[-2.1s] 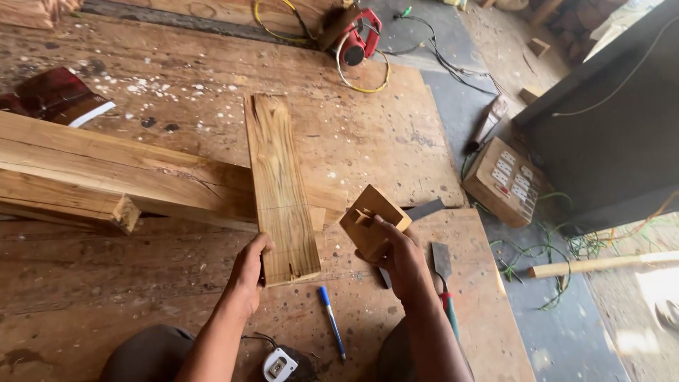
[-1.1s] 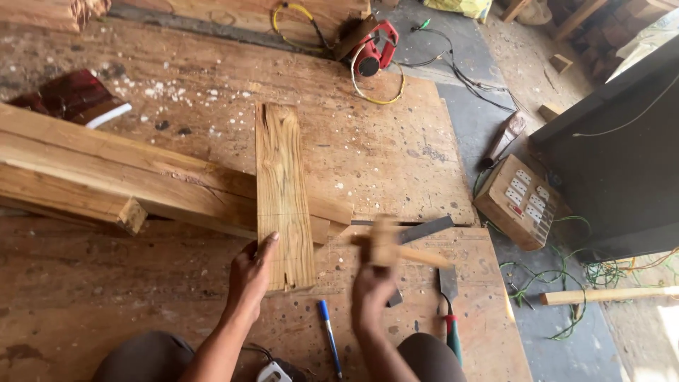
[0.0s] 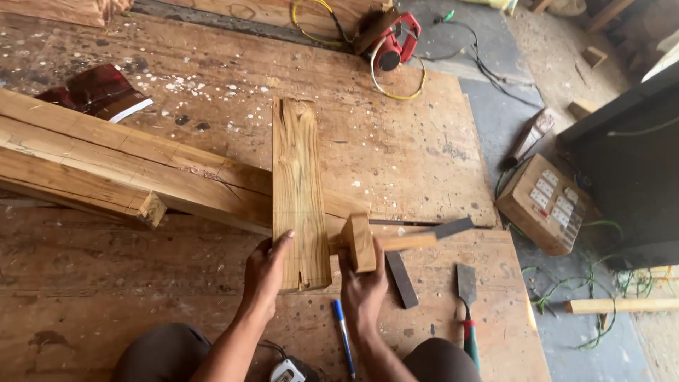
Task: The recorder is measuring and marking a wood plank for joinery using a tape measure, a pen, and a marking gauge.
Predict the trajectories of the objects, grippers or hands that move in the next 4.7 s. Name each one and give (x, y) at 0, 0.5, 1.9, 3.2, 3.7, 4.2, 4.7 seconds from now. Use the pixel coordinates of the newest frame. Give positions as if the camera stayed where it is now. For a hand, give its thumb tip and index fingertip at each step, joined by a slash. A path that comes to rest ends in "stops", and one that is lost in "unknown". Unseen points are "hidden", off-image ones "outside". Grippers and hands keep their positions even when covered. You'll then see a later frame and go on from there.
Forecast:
wooden marking gauge: (361, 243) (345, 212) (353, 212) (378, 231) (401, 240) (348, 210) (344, 203)
left hand: (288, 233)/(288, 255) (285, 228)/(296, 226) (283, 228)/(298, 226) (290, 238)/(293, 221) (291, 239)/(294, 231) (287, 228)/(298, 225) (281, 222)/(284, 205)
right hand: (355, 250)/(381, 233) (343, 192)/(352, 204) (336, 217)/(350, 213) (362, 244)/(376, 232) (400, 247)/(399, 236) (342, 204)/(353, 212) (327, 201)/(331, 209)

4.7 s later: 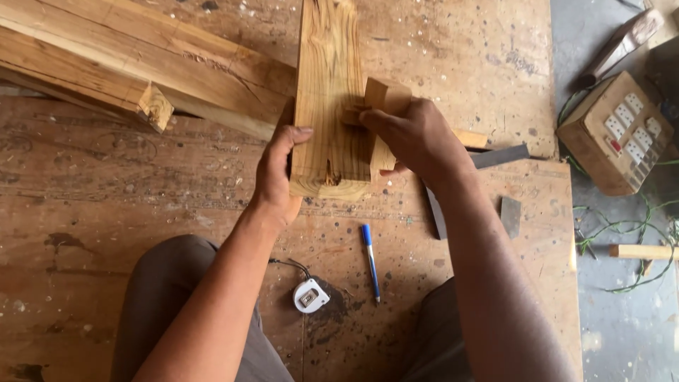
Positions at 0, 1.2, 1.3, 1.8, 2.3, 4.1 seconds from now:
short wooden plank: (331, 90) (332, 117) (333, 113) (330, 104) (335, 112) (342, 118)
wooden marking gauge: (386, 119) (387, 203) (388, 202) (385, 143) (387, 170) (471, 138)
left hand: (304, 135)/(308, 114) (318, 147)/(318, 190) (316, 146)/(318, 185) (319, 141)/(317, 189) (321, 147)/(315, 197) (370, 191)/(322, 112)
right hand: (366, 113)/(368, 124) (356, 213)/(377, 196) (359, 212)/(382, 192) (356, 160)/(374, 152) (352, 177)/(372, 166) (453, 135)/(471, 132)

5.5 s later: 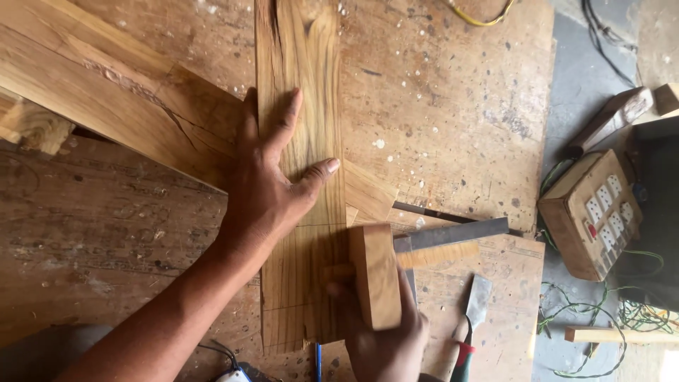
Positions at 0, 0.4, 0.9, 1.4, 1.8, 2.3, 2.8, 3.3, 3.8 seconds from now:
wooden marking gauge: (377, 274) (364, 230) (365, 227) (366, 257) (478, 222) (426, 206) (409, 202) (411, 198) (414, 197)
left hand: (336, 168)/(295, 90) (327, 167)/(285, 85) (326, 167)/(288, 88) (323, 169)/(285, 89) (320, 167)/(277, 92) (330, 158)/(289, 81) (335, 159)/(300, 83) (334, 163)/(298, 84) (346, 217)/(298, 101)
right hand: (326, 363)/(347, 336) (328, 260)/(350, 238) (323, 245)/(347, 225) (320, 275)/(354, 248) (459, 230)/(476, 211) (405, 209)/(423, 206) (390, 210)/(409, 196) (389, 211)/(419, 191) (398, 205)/(416, 194)

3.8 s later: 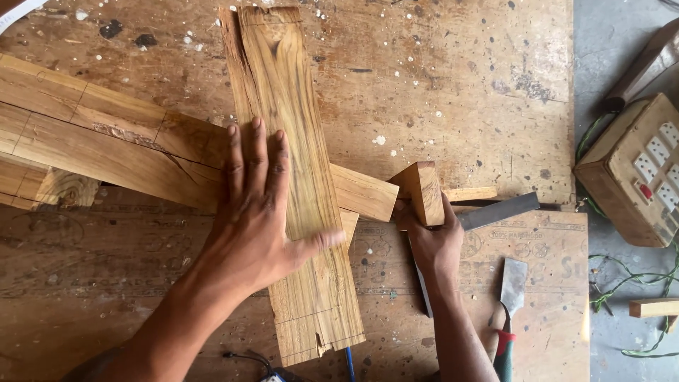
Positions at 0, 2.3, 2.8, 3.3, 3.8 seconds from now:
short wooden plank: (297, 180) (287, 184) (288, 187) (285, 183) (285, 212)
left hand: (336, 229)/(270, 128) (271, 177)/(221, 142) (265, 165)/(219, 135) (264, 166)/(218, 134) (233, 201)/(195, 167)

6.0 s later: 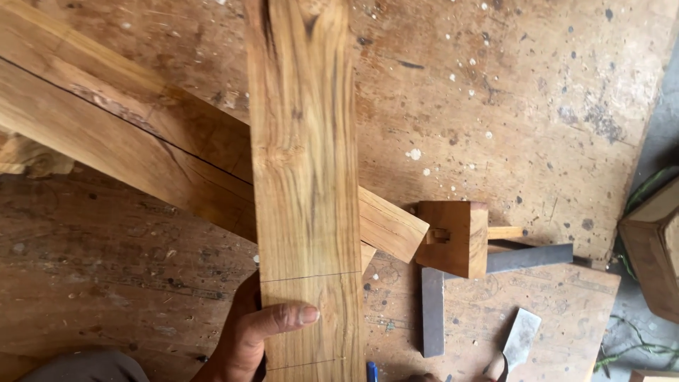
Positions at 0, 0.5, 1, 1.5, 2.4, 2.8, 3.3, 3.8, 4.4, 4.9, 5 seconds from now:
short wooden plank: (308, 186) (304, 188) (298, 211) (312, 208) stops
white tape measure: outside outside outside (243, 367) (227, 312) (242, 330) (240, 336) stops
left hand: (305, 313)/(308, 267) (298, 302)/(310, 300) (292, 309)/(307, 286) outside (256, 331)/(251, 324) (267, 311)/(262, 305) (277, 316)/(270, 302) (279, 312)/(273, 303) stops

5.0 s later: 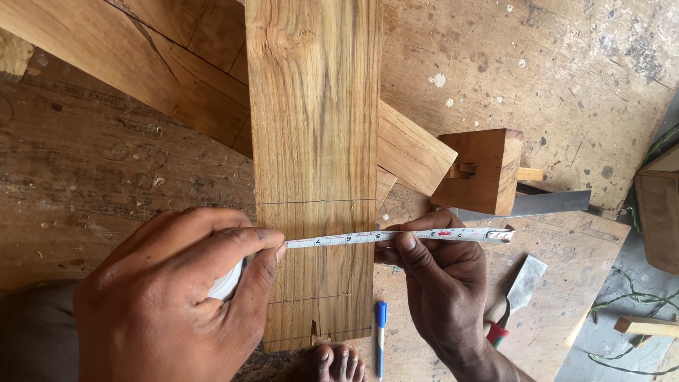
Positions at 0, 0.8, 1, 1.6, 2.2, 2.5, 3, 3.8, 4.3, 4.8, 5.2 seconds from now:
wooden marking gauge: (480, 171) (480, 171) (480, 171) (480, 171) (480, 171) (480, 171) (480, 171) (480, 171) (461, 160) (483, 180) (677, 318)
white tape measure: (226, 281) (220, 281) (209, 283) (202, 287) (204, 282) (208, 281) (212, 281) (140, 276) (94, 312) (116, 282) outside
left hand: (269, 252)/(258, 238) (266, 249)/(260, 237) (259, 249)/(254, 237) (256, 253)/(258, 234) (260, 251)/(261, 234) (260, 251)/(261, 232) (260, 250)/(259, 235) (223, 238)/(226, 217) (219, 237)/(219, 214) (222, 216)/(226, 201) (168, 172)/(170, 161)

